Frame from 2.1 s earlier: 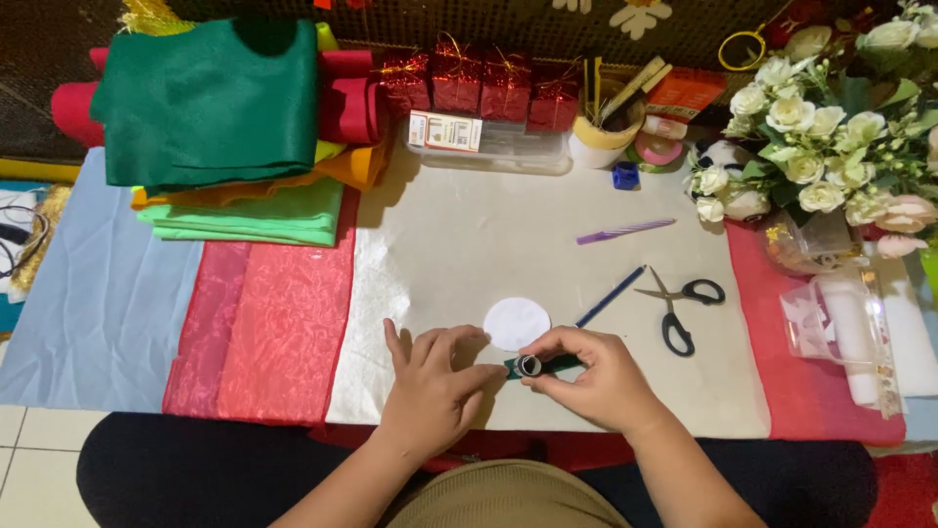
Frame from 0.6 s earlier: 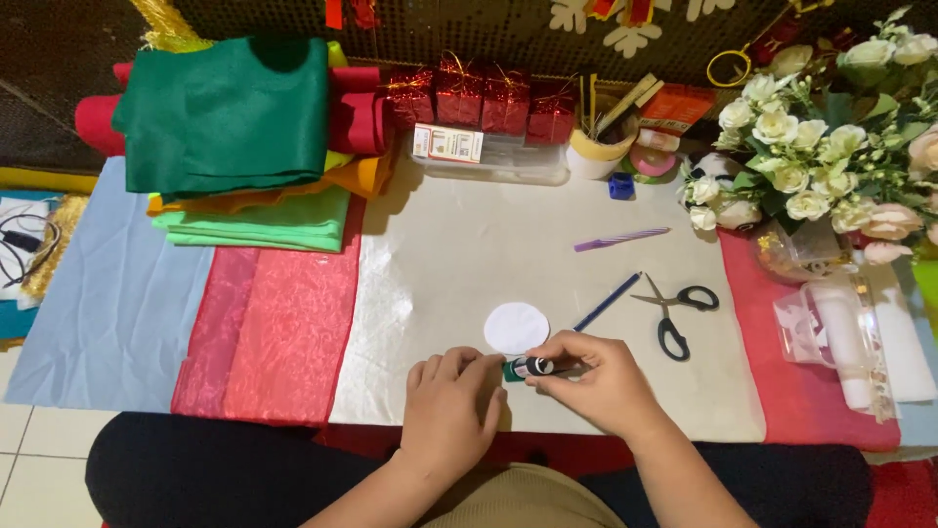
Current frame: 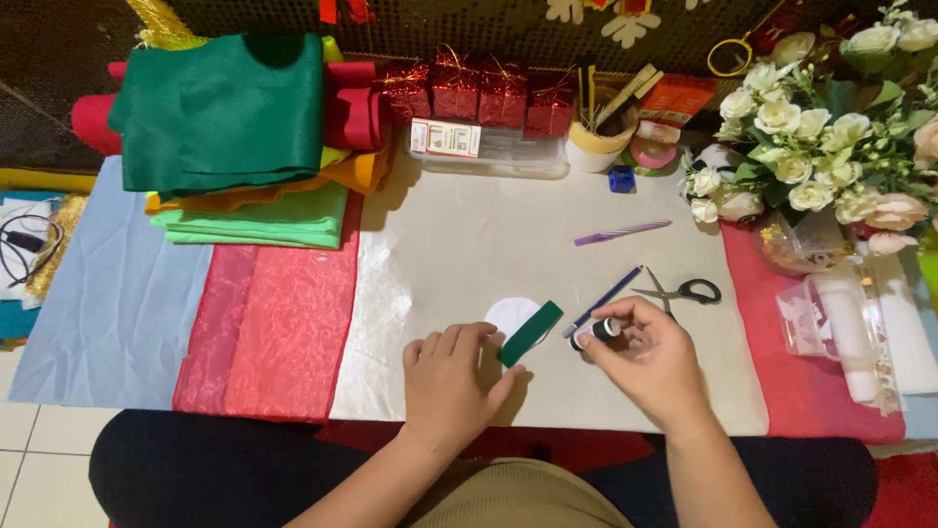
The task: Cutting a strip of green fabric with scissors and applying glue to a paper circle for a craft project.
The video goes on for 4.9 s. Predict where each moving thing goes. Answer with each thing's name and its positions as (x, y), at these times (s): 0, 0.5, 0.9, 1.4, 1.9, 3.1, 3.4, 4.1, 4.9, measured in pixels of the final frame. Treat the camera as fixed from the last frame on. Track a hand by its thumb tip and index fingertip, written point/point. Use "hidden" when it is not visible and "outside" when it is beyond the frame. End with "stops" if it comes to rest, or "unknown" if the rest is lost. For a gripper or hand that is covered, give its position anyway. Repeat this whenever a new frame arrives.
green felt strip: (529, 333) (539, 373) (527, 400) (534, 396) (503, 410) (512, 378) (484, 364) stops
glue stick: (596, 333) (589, 305) (574, 310) (574, 310) (574, 310) (576, 311) (577, 348) (586, 347) (590, 340)
left hand: (520, 370)/(492, 343) (493, 370)/(505, 385) (501, 397)/(495, 413) (506, 459)/(495, 441) (510, 439)/(498, 405) (507, 388)/(495, 340) (488, 382)/(485, 334) (477, 381)/(484, 348) (458, 372)/(478, 349)
right hand: (580, 340)/(593, 323) (587, 327)/(593, 309) (564, 359)/(552, 341) (544, 408)/(554, 404) (572, 391)/(567, 387) (568, 324)/(581, 308) (576, 362)/(576, 331) (586, 364)/(583, 338) (589, 357)/(591, 333)

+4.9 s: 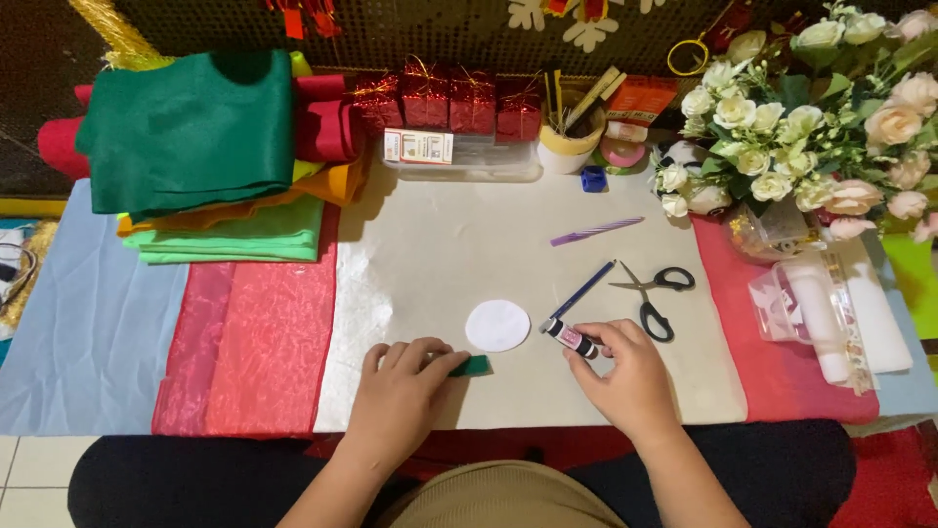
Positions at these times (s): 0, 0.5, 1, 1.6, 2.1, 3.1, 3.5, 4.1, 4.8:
green felt strip: (466, 365) (441, 344) (439, 346) (439, 346) (440, 346) (435, 349) (438, 347) (430, 345) (413, 339)
clear plastic bag with white pieces: (778, 307) (778, 307) (816, 302) (807, 304) (805, 303) (778, 305) stops
left hand: (442, 379)/(461, 354) (428, 366)/(440, 345) (430, 368)/(437, 345) (435, 366)/(437, 346) (437, 366)/(438, 345) (432, 367)/(435, 346) (434, 366)/(436, 346) (427, 362)/(425, 336) (417, 356)/(417, 330)
right hand: (570, 355)/(572, 332) (806, 303)/(817, 291) (827, 297)/(833, 293) (818, 295)/(835, 298) (820, 311)/(838, 302) (811, 316)/(788, 301) (855, 299)/(865, 289) (811, 304)/(818, 291) (837, 358)/(856, 346)

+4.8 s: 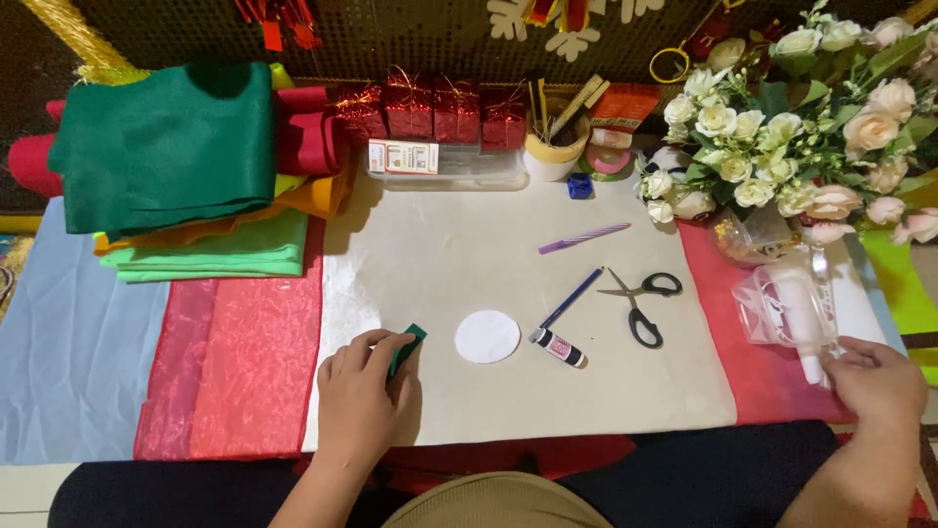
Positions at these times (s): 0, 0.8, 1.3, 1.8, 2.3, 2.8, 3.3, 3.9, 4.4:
clear patterned ruler: (825, 311) (909, 332) (735, 313) (721, 256) stops
left hand: (410, 366)/(410, 340) (411, 369)/(413, 339) (413, 365)/(415, 338) (418, 361)/(416, 334) (417, 361)/(415, 332) (431, 345)/(422, 317) (531, 200)/(542, 170) (541, 193)/(544, 185) (543, 199)/(543, 186)
right hand: (825, 356)/(844, 344) (888, 382)/(888, 386) (735, 353)/(750, 333) (588, 198)/(598, 156) (569, 160)/(571, 147) (576, 151)/(575, 140) (573, 156)/(574, 140) (576, 156)/(573, 141) (560, 168)/(572, 151)

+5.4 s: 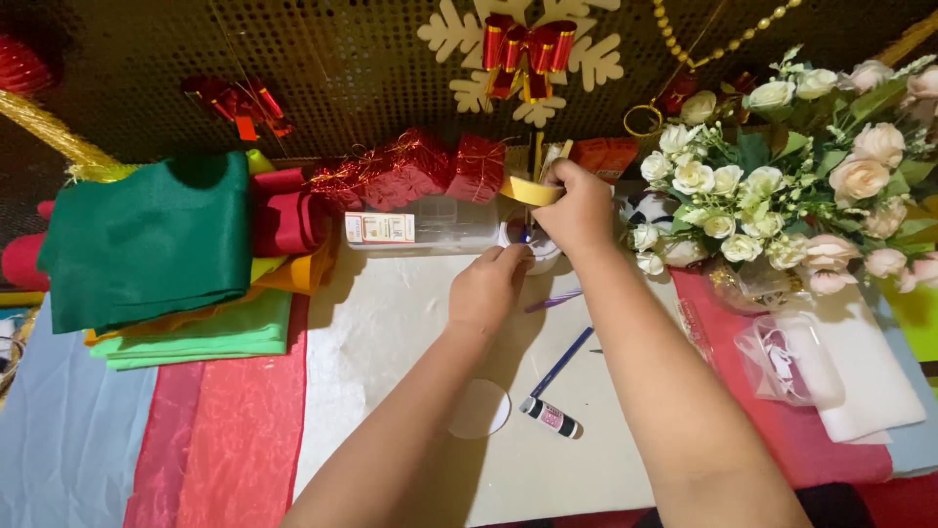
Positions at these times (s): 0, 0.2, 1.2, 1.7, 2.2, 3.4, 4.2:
yellow tape roll: (532, 185) (540, 172) (547, 190) (492, 327) (472, 370) (479, 417) (469, 420)
bunch of markers and craft knife: (545, 164) (559, 161) (565, 183) (511, 290) (480, 349) (872, 379) (818, 377)
left hand: (524, 267)/(525, 256) (524, 277)/(520, 260) (467, 225)/(466, 170) (517, 327)/(464, 268) (470, 375)/(504, 375) (463, 417)/(489, 372) (453, 428)/(479, 371)
right hand: (534, 202)/(546, 192) (544, 192)/(557, 181) (551, 214)/(572, 204) (506, 324)/(515, 331) (530, 417)/(512, 367) (900, 363)/(922, 366) (917, 416)/(925, 412)

